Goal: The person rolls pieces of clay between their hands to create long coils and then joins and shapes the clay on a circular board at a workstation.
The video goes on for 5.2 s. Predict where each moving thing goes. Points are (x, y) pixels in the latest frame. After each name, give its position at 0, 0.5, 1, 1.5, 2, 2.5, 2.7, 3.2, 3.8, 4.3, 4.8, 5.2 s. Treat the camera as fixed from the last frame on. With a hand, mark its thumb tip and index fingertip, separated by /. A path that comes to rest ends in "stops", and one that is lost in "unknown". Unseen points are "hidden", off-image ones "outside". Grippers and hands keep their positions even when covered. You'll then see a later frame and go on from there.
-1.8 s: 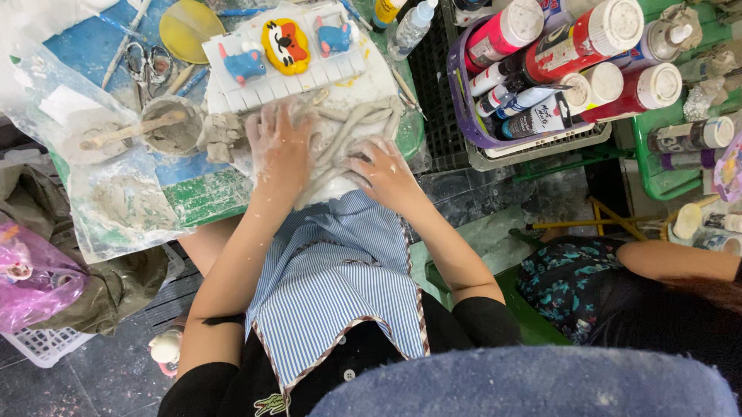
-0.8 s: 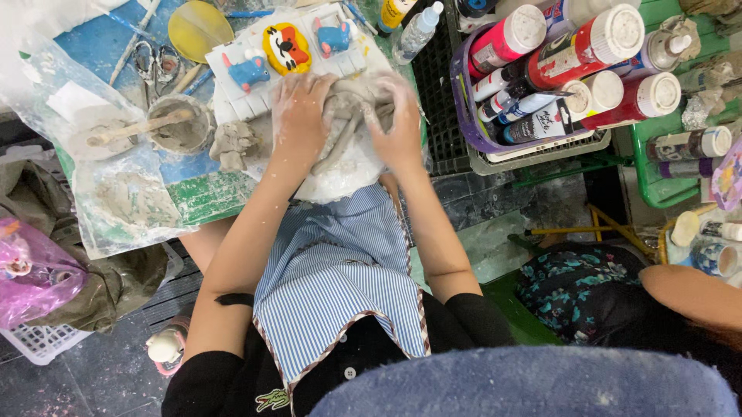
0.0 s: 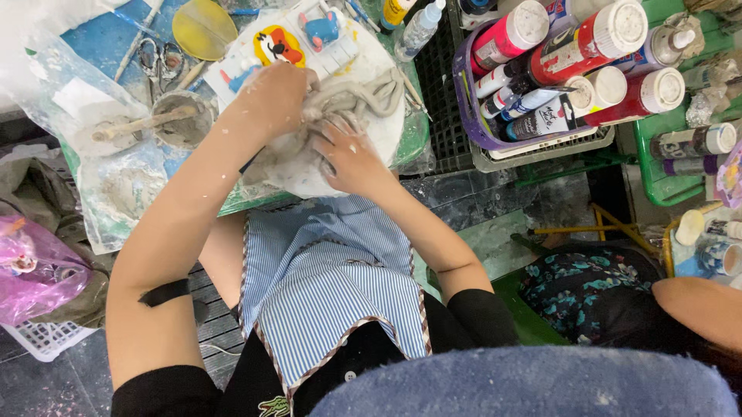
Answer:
clay piano with cat and mice figures: (282, 56) (268, 74) (265, 91) (274, 79) stops
left hand: (310, 114)/(307, 92) (305, 130)/(309, 107) (320, 137)/(309, 101) (327, 139)/(316, 92) (333, 143)/(321, 108) (324, 144)/(312, 103) (327, 144)/(312, 109) (337, 147)/(326, 118) (328, 148)/(325, 130) (334, 142)/(324, 126) (340, 144)/(330, 118) (339, 126)/(329, 108)
right hand: (323, 164)/(312, 141) (350, 161)/(342, 145) (357, 136)/(364, 106) (386, 126)/(385, 114) (360, 135)/(372, 131) (347, 141)/(355, 135) (353, 144)/(354, 134) (364, 147)/(360, 132) (379, 141)/(384, 121) (386, 134)/(393, 119) stops

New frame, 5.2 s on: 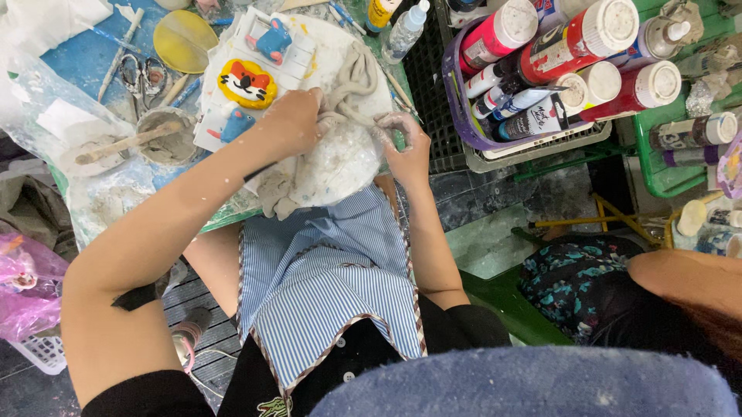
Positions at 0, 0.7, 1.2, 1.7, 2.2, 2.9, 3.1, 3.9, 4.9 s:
gray clay coils: (349, 100) (349, 103) (353, 106) (354, 103) (357, 104) (372, 27) (375, 13) (348, 26) (366, 41)
round white board: (299, 109) (299, 109) (295, 107) (295, 107) (296, 106) (281, 111) stops
clay piano with cat and mice figures: (254, 87) (254, 87) (253, 72) (254, 73) (263, 66) (236, 81) stops
left hand: (328, 127)/(317, 110) (323, 142)/(316, 126) (312, 129)/(323, 113) (336, 120)/(334, 104) (336, 125)/(331, 112) (318, 116)/(311, 92) (338, 157)/(335, 136) (354, 96)/(342, 49) (362, 94)/(345, 59)
right hand: (376, 132)/(382, 123) (379, 135)/(388, 120) (378, 146)/(382, 128) (373, 90)/(380, 63) (366, 75)/(372, 54) outside outside outside (377, 5)/outside

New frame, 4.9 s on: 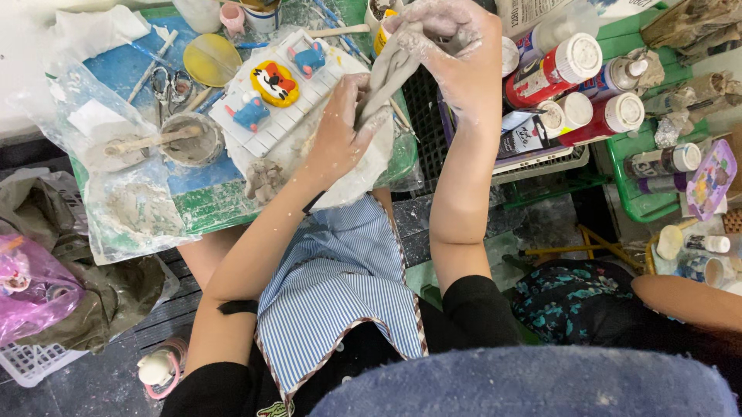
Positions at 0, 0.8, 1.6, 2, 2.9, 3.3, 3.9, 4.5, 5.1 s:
gray clay coils: (391, 67) (392, 83) (408, 54) (410, 64) (412, 72) (389, 57) (363, 137) (350, 155) (357, 155)
left hand: (381, 113)/(369, 82) (366, 92)/(390, 100) (381, 101)/(378, 67) (390, 121)/(385, 84) (401, 123)/(396, 62) (400, 76)/(390, 42) (345, 120)/(331, 91) (342, 167)/(317, 141) (351, 166)/(347, 143)
right hand: (405, 38)/(410, 20) (424, 34)/(429, 17) (450, 13)/outside (459, 20)/outside (427, 47)/(433, 39) (404, 62)/(400, 33) (383, 152)/(373, 141) (387, 153)/(388, 137) (380, 164)/(370, 149)

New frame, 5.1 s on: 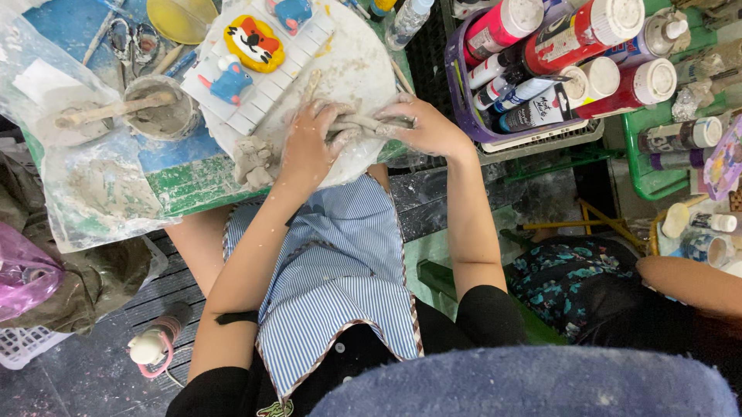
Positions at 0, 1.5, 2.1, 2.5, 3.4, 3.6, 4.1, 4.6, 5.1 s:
gray clay coils: (359, 123) (376, 126) (393, 135) (397, 142) (403, 132) (400, 130) (381, 137) (365, 147) (374, 130)
left hand: (353, 135)/(349, 110) (354, 144)/(363, 119) (383, 143)/(394, 123) (398, 153)/(399, 133) (404, 145)/(408, 122) (399, 148)/(408, 126) (364, 169)/(357, 125) (315, 159)/(314, 124) (320, 171)/(326, 151)
right hand: (384, 134)/(374, 117) (411, 129)/(404, 115) (407, 146)/(419, 130) (408, 166)/(412, 145) (449, 131)/(413, 130) (446, 123)/(426, 108) (472, 103)/(439, 142) (410, 157)/(404, 140) (440, 93)/(431, 77)

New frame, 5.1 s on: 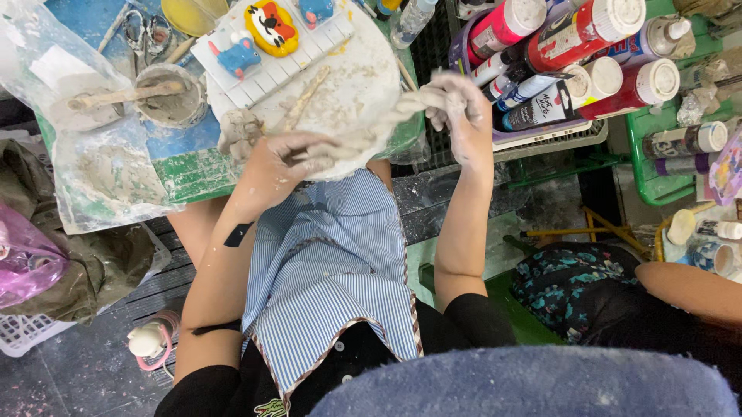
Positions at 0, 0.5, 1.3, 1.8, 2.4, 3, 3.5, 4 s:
gray clay coils: (380, 125) (371, 96) (372, 103) (388, 73) (356, 66) (352, 81) (355, 92) (354, 93)
left hand: (327, 164)/(333, 145) (307, 125)/(320, 118) (333, 92)/(345, 90) (333, 123)/(323, 117) (341, 117)/(309, 69) (323, 123)/(315, 85) (319, 120)/(329, 114) (319, 118)/(333, 117)
right hand: (446, 90)/(437, 74) (417, 59)/(427, 36) (397, 79)/(380, 51) (413, 38)/(396, 7) (403, 37)/(400, 8) (404, 72)/(401, 38) (411, 75)/(409, 54) (407, 89)/(406, 69)

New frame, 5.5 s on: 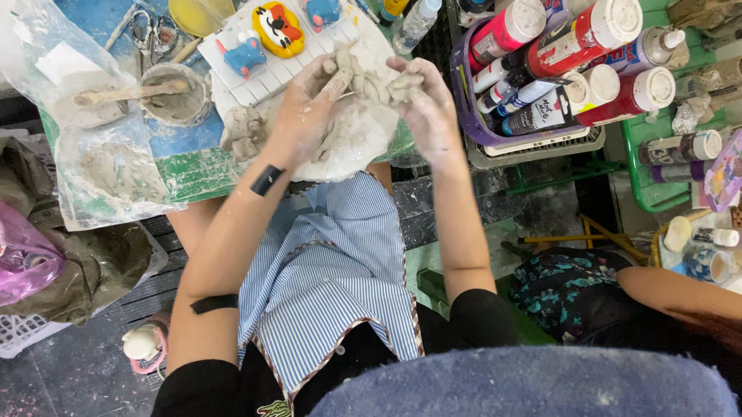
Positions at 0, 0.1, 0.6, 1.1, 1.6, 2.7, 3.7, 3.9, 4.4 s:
gray clay coils: (371, 85) (369, 78) (365, 99) (386, 119) (380, 131) (326, 147) (350, 178) (345, 168) (385, 166)
left hand: (342, 80)/(340, 56) (339, 87)/(329, 57) (362, 127)/(353, 99) (354, 167)/(339, 125) (330, 162)/(315, 130) (299, 152)/(309, 135) (375, 215)/(348, 126) (379, 220)/(359, 127) (304, 212)/(281, 158)
right hand: (411, 89)/(407, 68) (412, 87)/(419, 58) (399, 100)/(397, 92) (392, 105)/(403, 74) (399, 101)/(383, 111) (352, 127)/(336, 95) (358, 167)/(341, 135) (357, 162)/(351, 130) (399, 139)/(386, 132)

